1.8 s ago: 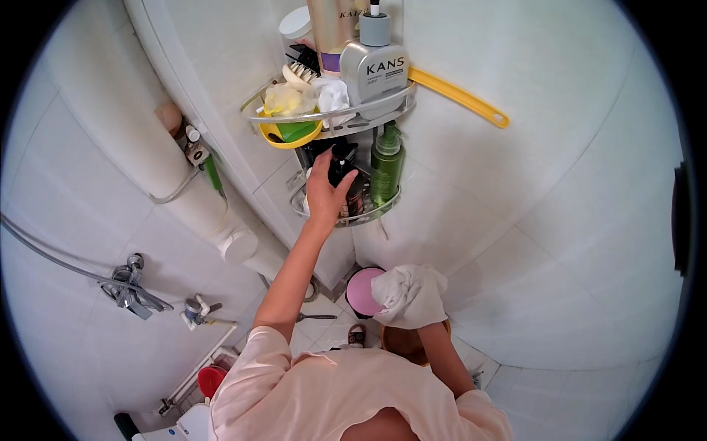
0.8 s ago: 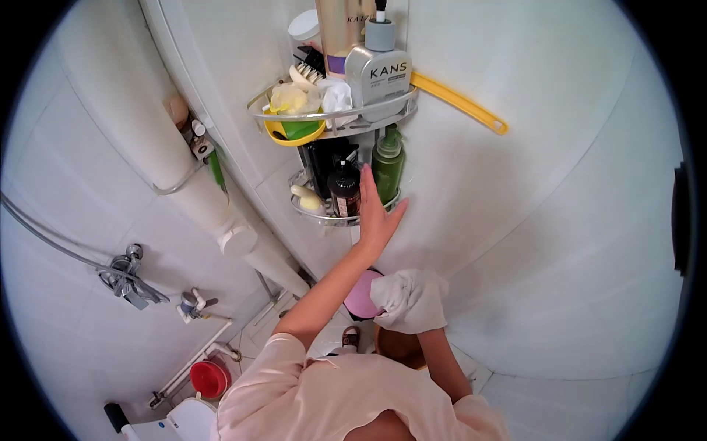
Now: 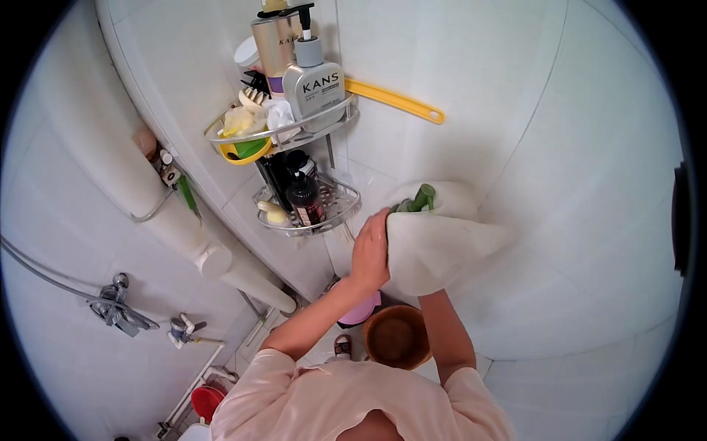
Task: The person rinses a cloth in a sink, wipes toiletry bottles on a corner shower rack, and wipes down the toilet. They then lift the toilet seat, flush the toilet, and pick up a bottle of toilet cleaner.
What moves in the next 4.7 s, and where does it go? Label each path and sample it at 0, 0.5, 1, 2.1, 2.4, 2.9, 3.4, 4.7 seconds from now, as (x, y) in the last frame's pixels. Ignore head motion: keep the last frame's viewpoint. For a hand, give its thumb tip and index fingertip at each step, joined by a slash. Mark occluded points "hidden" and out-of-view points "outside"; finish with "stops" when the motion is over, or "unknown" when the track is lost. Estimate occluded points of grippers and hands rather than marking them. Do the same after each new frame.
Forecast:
white cleaning cloth: (436, 243) (411, 256) (403, 297) (382, 288) (411, 331) (356, 297) (361, 311) (396, 307)
green pump bottle: (409, 207) (376, 307) (367, 276) (323, 279) (310, 280) (342, 269) (326, 275) (342, 176)
left hand: (402, 244)/(387, 207) (382, 318)/(398, 283) (379, 270)/(360, 241) (320, 244)/(303, 225) (303, 249)/(288, 235) (351, 248)/(329, 224) (310, 244)/(294, 222) (353, 171)/(339, 151)
right hand: (399, 234)/(401, 215) (413, 253)/(419, 224) (377, 305)/(379, 280) (362, 300)/(356, 287) (414, 311)/(408, 309) (342, 292)/(356, 238) (344, 303)/(343, 263) (398, 294)/(399, 286)

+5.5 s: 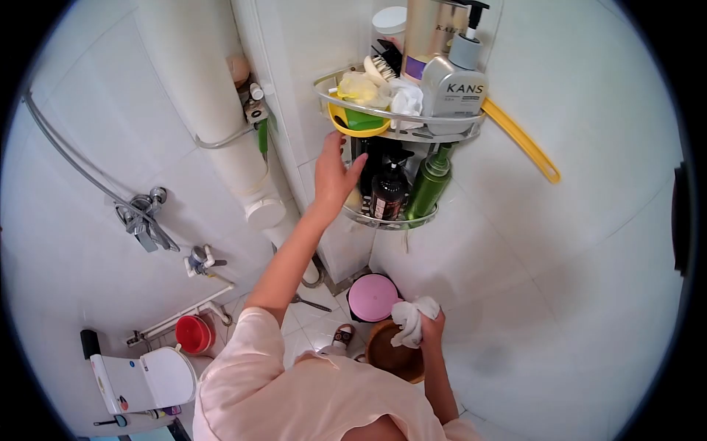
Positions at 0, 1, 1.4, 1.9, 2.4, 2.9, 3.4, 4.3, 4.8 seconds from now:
white cleaning cloth: (412, 320) (403, 327) (398, 333) (412, 307) (353, 298) (281, 353) (212, 351) (170, 334) (198, 338)
tall black bottle with clear pump: (365, 163) (358, 165) (344, 155) (271, 249) (315, 334) (241, 318) (169, 312) (156, 318) (165, 338)
left hand: (367, 159)/(353, 136) (364, 163)/(346, 138) (340, 164)/(320, 134) (241, 222)/(225, 193) (293, 278)/(305, 265) (223, 281)/(236, 259) (157, 298)/(171, 286) (174, 352)/(146, 312) (181, 374)/(154, 328)
right hand: (419, 307)/(422, 300) (408, 314)/(411, 306) (405, 320)/(406, 311) (398, 312)/(427, 280) (338, 296)/(339, 277) (271, 351)/(290, 313) (203, 344)/(217, 318) (165, 335)/(164, 306) (186, 340)/(194, 315)

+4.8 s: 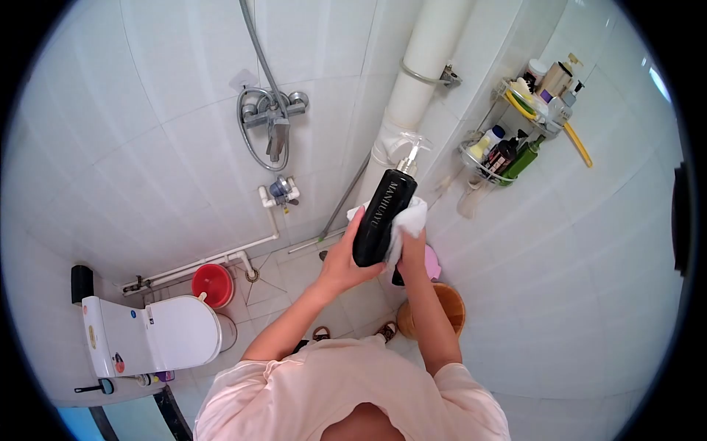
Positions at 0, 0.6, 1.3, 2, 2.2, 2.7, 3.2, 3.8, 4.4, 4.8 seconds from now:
white cleaning cloth: (407, 224) (423, 196) (380, 219) (459, 242) (471, 250) (507, 231) (514, 233) (502, 246) (495, 242) (489, 243)
tall black bottle with clear pump: (383, 216) (395, 230) (359, 201) (444, 262) (458, 248) (528, 217) (540, 204) (563, 124) (531, 112) (532, 111)
left hand: (382, 267)/(360, 207) (387, 269)/(379, 209) (350, 190)/(366, 192) (421, 291)/(432, 262) (431, 252)/(444, 263) (508, 231)/(494, 204) (523, 223)/(508, 199) (515, 140)/(511, 106) (509, 131)/(504, 106) (510, 131)/(507, 109)
right hand: (388, 227)/(401, 201) (419, 179)/(416, 171) (370, 212)/(376, 190) (461, 207)/(450, 189) (475, 225)/(459, 206) (502, 222)/(514, 205) (514, 221)/(514, 210) (502, 237)/(503, 229) (496, 233)/(497, 227) (490, 236)/(491, 229)

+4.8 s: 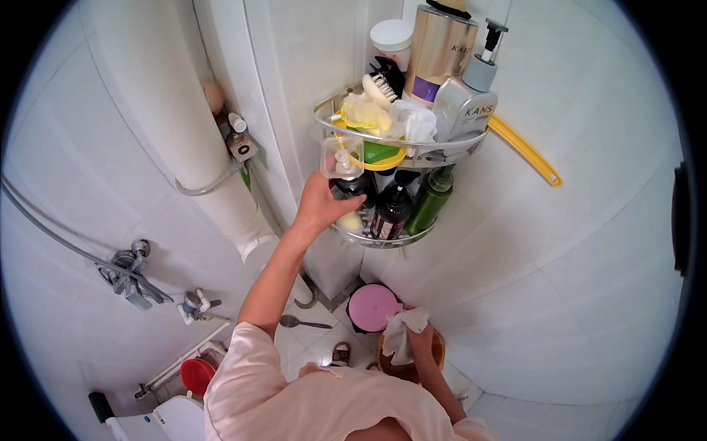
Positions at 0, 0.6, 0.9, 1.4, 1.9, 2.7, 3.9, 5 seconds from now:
white cleaning cloth: (403, 333) (406, 341) (405, 342) (416, 341) (485, 288) (487, 140) (484, 243) (486, 191)
tall black bottle with clear pump: (355, 185) (352, 192) (357, 192) (379, 196) stops
small crumpled white wipe: (415, 125) (415, 125) (415, 125) (415, 125) (415, 125) (415, 125) (369, 65) (371, 235)
left hand: (364, 198)/(351, 156) (352, 203)/(345, 166) (360, 203)/(356, 168) (366, 190)/(346, 162) (477, 141)/(459, 86) (418, 123)/(422, 94) (338, 67)/(338, 65) (376, 207)/(366, 204)
right hand: (403, 322)/(404, 311) (408, 329)/(410, 316) (406, 330)/(408, 318) (419, 327)/(421, 316) (476, 283)/(481, 263) (493, 119)/(506, 97) (482, 228)/(495, 206) (500, 197)/(514, 179)

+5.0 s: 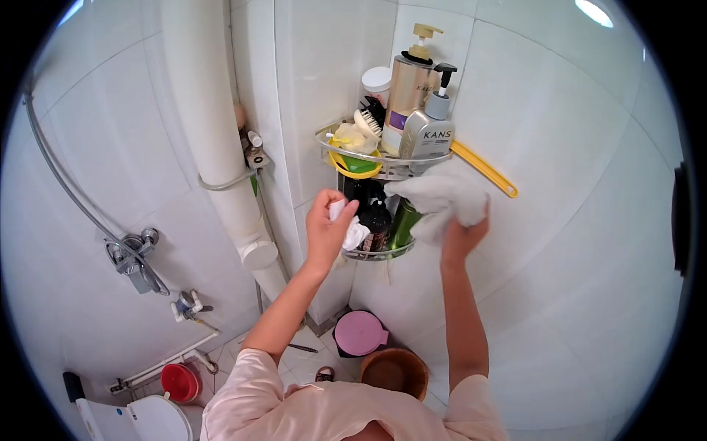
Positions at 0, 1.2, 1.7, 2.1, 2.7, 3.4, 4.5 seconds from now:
white cleaning cloth: (444, 196) (387, 204) (412, 192) (408, 221) (441, 206) (437, 199) (438, 288)
small crumpled white wipe: (350, 228) (343, 211) (368, 214) (403, 163) (403, 164) (382, 162) (402, 308)
silver KANS pump bottle: (428, 140) (428, 140) (428, 140) (428, 140) (427, 139) (423, 142) (401, 138)
left hand: (354, 204)/(347, 202) (346, 174)/(348, 184) (382, 186)/(378, 170) (428, 146)/(408, 121) (427, 146)/(403, 122) (408, 143)/(391, 112) (419, 284)/(423, 275)
right hand: (455, 201)/(467, 187) (401, 207)/(401, 187) (420, 207)/(417, 180) (428, 227)/(432, 202) (459, 202)/(463, 181) (442, 202)/(447, 184) (455, 279)/(460, 258)

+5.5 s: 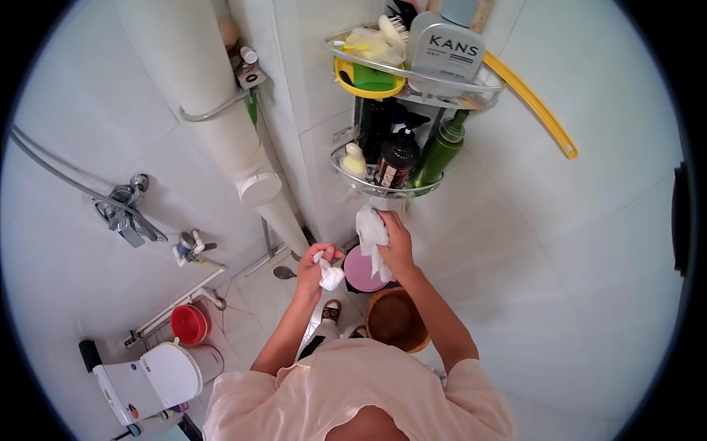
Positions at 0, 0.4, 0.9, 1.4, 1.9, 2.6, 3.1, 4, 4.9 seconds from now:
white cleaning cloth: (372, 237) (365, 219) (382, 250) (390, 230) (364, 227) (315, 204) (319, 213) (328, 196) (335, 172)
small crumpled white wipe: (329, 273) (341, 270) (328, 232) (353, 266) (333, 254) (306, 247) (311, 245) (327, 237) (334, 212)
pale yellow facial brush: (353, 161) (353, 161) (353, 161) (353, 161) (353, 161) (353, 161) (356, 150) (442, 259) (442, 279)
left hand: (331, 248)/(333, 246) (342, 245)/(343, 237) (314, 224)/(321, 221) (366, 244)/(365, 219) (342, 228)/(343, 210) (317, 217)/(312, 200) (325, 214)/(317, 182) (333, 208)/(339, 174) (336, 183)/(331, 165)
right hand: (380, 237)/(380, 210) (373, 223)/(368, 199) (389, 244)/(396, 232) (390, 234)/(405, 214) (375, 238)/(383, 215) (346, 172)/(358, 142) (350, 149)/(355, 133) (441, 261)/(447, 248) (453, 284)/(459, 270)

